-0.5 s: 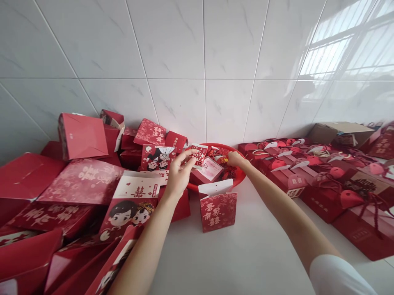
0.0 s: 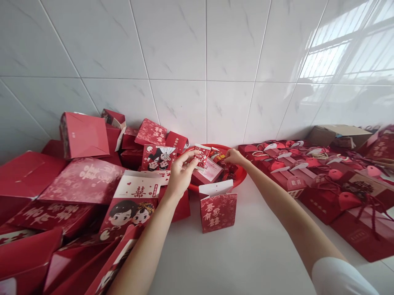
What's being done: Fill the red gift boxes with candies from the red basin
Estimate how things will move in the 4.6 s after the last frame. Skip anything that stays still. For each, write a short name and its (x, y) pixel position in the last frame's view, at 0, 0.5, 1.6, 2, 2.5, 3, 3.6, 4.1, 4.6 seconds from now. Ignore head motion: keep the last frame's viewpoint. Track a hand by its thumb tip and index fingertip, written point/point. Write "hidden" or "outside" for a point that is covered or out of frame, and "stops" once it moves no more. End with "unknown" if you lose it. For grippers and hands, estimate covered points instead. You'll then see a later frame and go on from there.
red and white patterned candy packet: (201, 156) (202, 156) (204, 156) (204, 156) (203, 157) (203, 158) (204, 159) (211, 158) (211, 160)
small red candy packet: hidden hidden (225, 150) (225, 150) hidden hidden (210, 154) (231, 171) (236, 177)
left hand: (201, 158)/(200, 153) (201, 158)/(201, 153) (201, 159)/(202, 153) (202, 159)/(203, 154) (201, 159)/(202, 154) (201, 159)/(202, 155) (214, 167)/(207, 149) (207, 163)/(210, 159) (207, 164)/(210, 157)
right hand: (223, 163)/(225, 161) (222, 173)/(220, 167) (225, 158)/(228, 155) (228, 156)/(229, 155) (230, 169)/(227, 170) (223, 164)/(226, 163) (214, 158)/(215, 154) (219, 176)/(237, 178) (231, 168)/(224, 173)

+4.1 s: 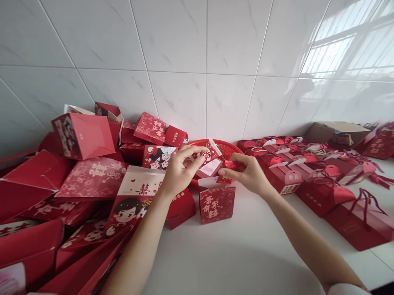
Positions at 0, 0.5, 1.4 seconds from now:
small red candy packet: (230, 165) (235, 171) hidden
right hand: (218, 169)/(236, 171) (230, 162)/(223, 167) (259, 201)/(260, 205)

